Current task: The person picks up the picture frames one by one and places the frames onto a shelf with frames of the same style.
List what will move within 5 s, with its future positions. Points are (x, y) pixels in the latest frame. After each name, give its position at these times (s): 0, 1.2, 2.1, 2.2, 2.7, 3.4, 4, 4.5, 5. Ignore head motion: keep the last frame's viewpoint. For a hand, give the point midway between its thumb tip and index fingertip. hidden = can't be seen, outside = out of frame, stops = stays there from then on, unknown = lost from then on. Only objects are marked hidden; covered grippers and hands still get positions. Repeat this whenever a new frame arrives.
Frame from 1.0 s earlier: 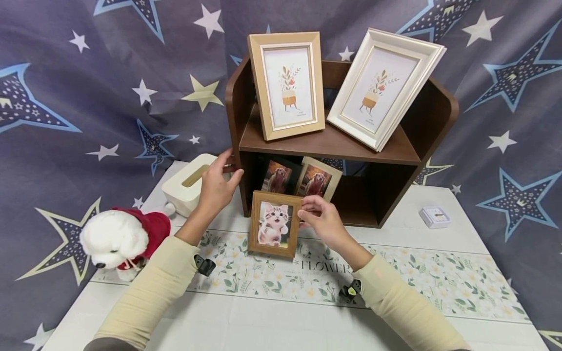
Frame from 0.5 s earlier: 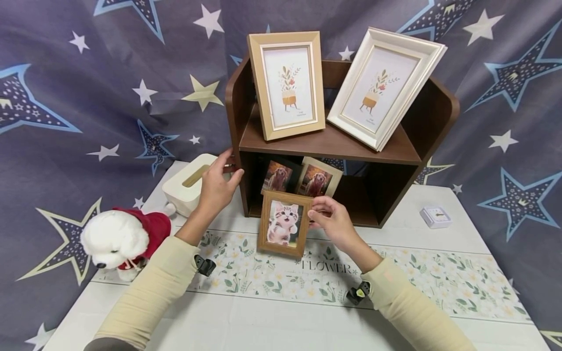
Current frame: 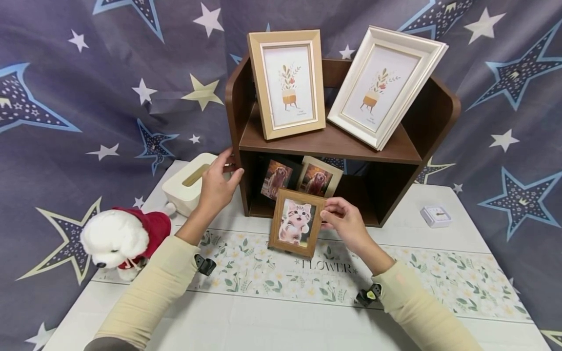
brown wooden frame with kitten photo: (296, 223) (329, 210) (347, 210) (349, 209) (358, 209) (364, 207) (362, 202) (359, 196) (351, 192)
right hand: (316, 209) (351, 201) (369, 201) (371, 202) (381, 201) (385, 202) (382, 201) (377, 197) (367, 191)

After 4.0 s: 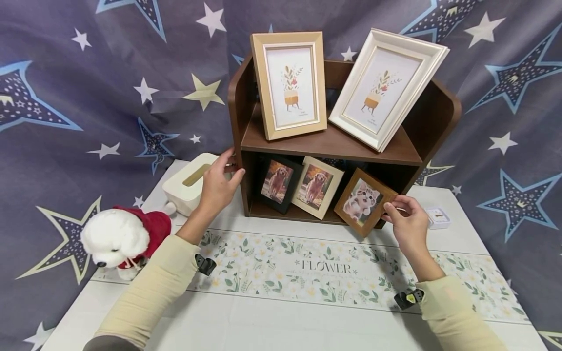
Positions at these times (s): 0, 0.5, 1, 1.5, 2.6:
brown wooden frame with kitten photo: (363, 203) (360, 197) (352, 193) stops
right hand: (382, 202) (377, 198) (367, 192) (367, 189) (368, 185)

